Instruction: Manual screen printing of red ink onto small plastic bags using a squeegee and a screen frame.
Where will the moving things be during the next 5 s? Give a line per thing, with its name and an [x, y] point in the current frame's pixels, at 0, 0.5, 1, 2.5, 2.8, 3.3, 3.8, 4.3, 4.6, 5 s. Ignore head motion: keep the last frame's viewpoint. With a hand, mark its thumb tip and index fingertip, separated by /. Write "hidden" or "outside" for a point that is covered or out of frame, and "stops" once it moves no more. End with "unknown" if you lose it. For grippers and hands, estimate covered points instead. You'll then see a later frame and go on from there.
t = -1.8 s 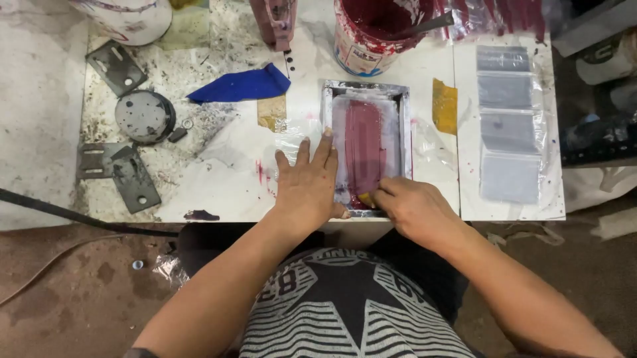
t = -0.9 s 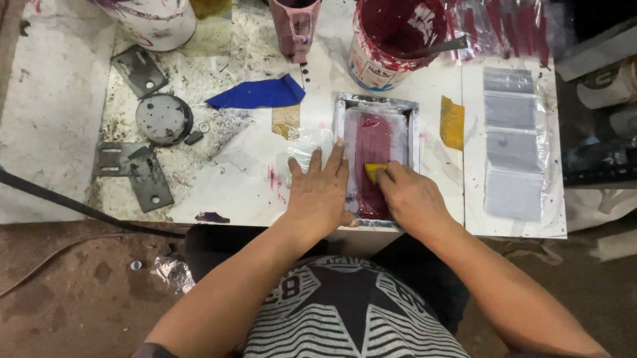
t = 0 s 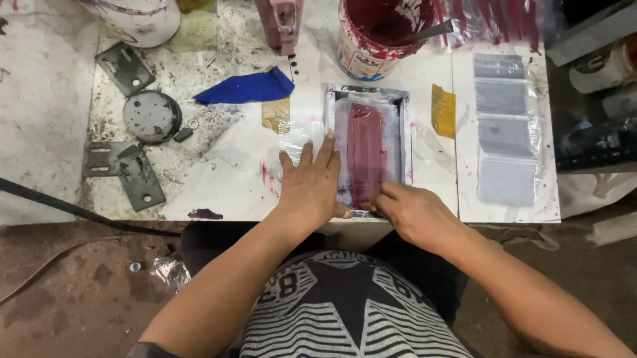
small yellow squeegee: [371, 206] [371, 121] [366, 192] [362, 168] [366, 200] [364, 133] [365, 200] [364, 115] [363, 118] [363, 194]
right hand: [387, 207]/[384, 210] [380, 127]/[380, 121] [378, 202]/[376, 199] [372, 176]/[369, 171] [382, 208]/[376, 206] [366, 137]/[367, 135] [381, 205]/[378, 204] [373, 121]/[372, 117] [369, 123]/[368, 119] [379, 204]/[373, 198]

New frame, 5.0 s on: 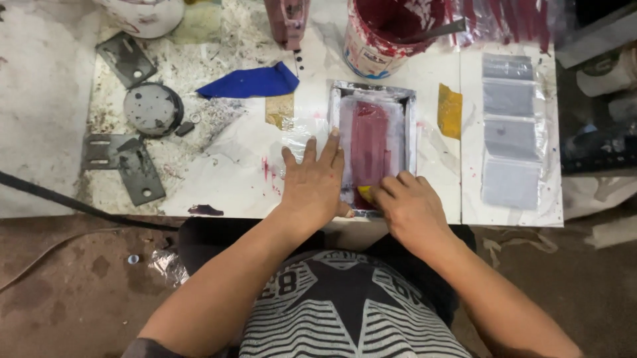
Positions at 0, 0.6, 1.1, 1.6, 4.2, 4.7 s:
small yellow squeegee: [366, 193] [369, 166] [368, 120] [367, 193] [380, 205] [380, 205]
right hand: [382, 203]/[376, 198] [384, 172]/[381, 168] [372, 131]/[374, 127] [378, 205]/[373, 198] [377, 301]/[358, 260] [452, 231]/[435, 217]

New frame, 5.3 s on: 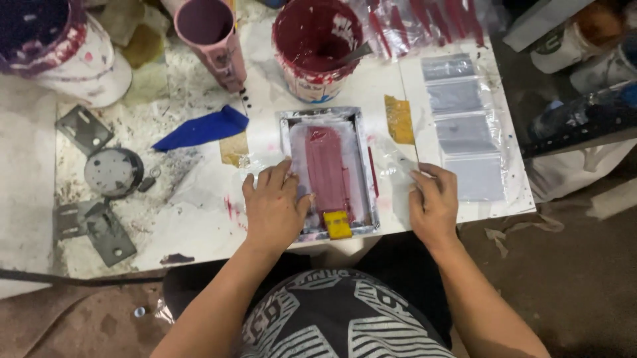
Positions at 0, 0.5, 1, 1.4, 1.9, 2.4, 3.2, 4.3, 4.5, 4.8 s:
metal screen printing frame: [328, 174] [327, 176] [328, 175] [327, 173] [313, 171] [261, 182] [267, 184] [278, 183] stops
left hand: [311, 196]/[295, 180] [303, 185]/[282, 184] [299, 184]/[282, 186] [295, 181]/[282, 184] [279, 184]/[269, 184] [220, 197]/[210, 196] [226, 196]/[217, 196] [238, 195]/[229, 195] stops

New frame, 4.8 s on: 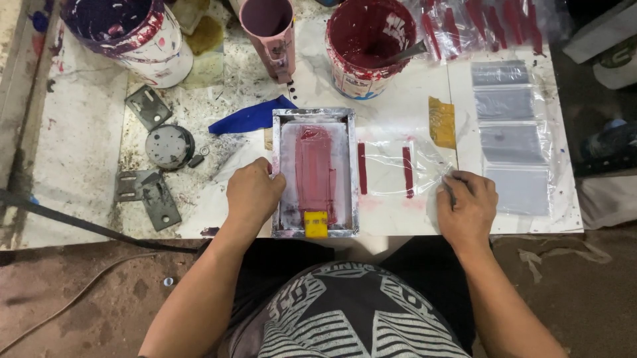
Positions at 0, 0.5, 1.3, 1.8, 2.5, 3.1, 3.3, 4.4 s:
metal screen printing frame: [316, 173] [314, 176] [328, 182] [328, 186] [322, 172] [313, 172] stops
blue cloth scrap: [250, 117] [250, 117] [252, 116] [216, 103] [209, 109] stops
left hand: [277, 179]/[269, 179] [277, 184]/[269, 183] [262, 141]/[263, 129] [219, 112]/[191, 110] [294, 195]/[276, 189] [280, 188]/[265, 184] [283, 189]/[268, 184] [284, 187]/[271, 183]
right hand: [443, 186]/[445, 181] [437, 188]/[443, 174] [378, 216]/[396, 237] [377, 221]/[396, 239] [369, 217]/[385, 237] [435, 188]/[440, 180] stops

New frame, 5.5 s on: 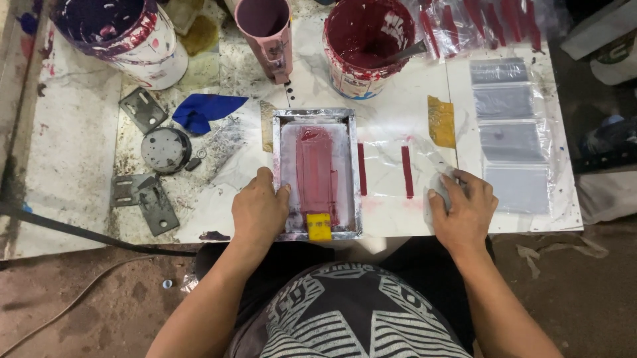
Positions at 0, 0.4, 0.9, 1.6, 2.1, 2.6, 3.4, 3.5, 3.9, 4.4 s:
small yellow squeegee: [318, 227] [318, 227] [318, 227] [318, 227] [318, 227] [318, 227] [318, 227] [318, 227] [318, 227] [274, 239]
left hand: [284, 189]/[270, 185] [285, 189]/[271, 186] [285, 190]/[271, 189] [284, 189]/[272, 187] [285, 188]/[273, 188] [285, 188]/[273, 188] [286, 189]/[271, 187] [287, 188]/[270, 187] [267, 182]/[259, 172] [287, 210]/[279, 181]
right hand: [433, 190]/[443, 181] [434, 189]/[443, 181] [433, 190]/[443, 181] [434, 189]/[443, 181] [434, 190]/[443, 181] [434, 189]/[443, 181] [435, 189]/[443, 181] [435, 189]/[443, 181] [448, 194]/[452, 184] [318, 241]/[316, 226]

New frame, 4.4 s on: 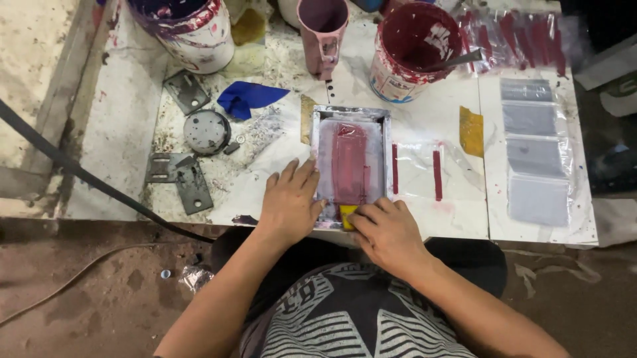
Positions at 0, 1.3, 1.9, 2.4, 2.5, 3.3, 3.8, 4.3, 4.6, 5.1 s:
small yellow squeegee: [349, 216] [344, 128] [349, 201] [347, 129] [342, 140] [342, 136] [355, 200] [343, 131] [347, 212] [352, 133]
left hand: [323, 201]/[317, 173] [327, 229]/[314, 176] stops
right hand: [351, 235]/[350, 219] [350, 131]/[353, 129] [359, 206]/[357, 202] [354, 132]/[358, 130] [347, 146]/[353, 148] [348, 140]/[353, 139] [367, 206]/[363, 202] [352, 138]/[353, 134] [362, 217]/[362, 216] [359, 137]/[360, 131]

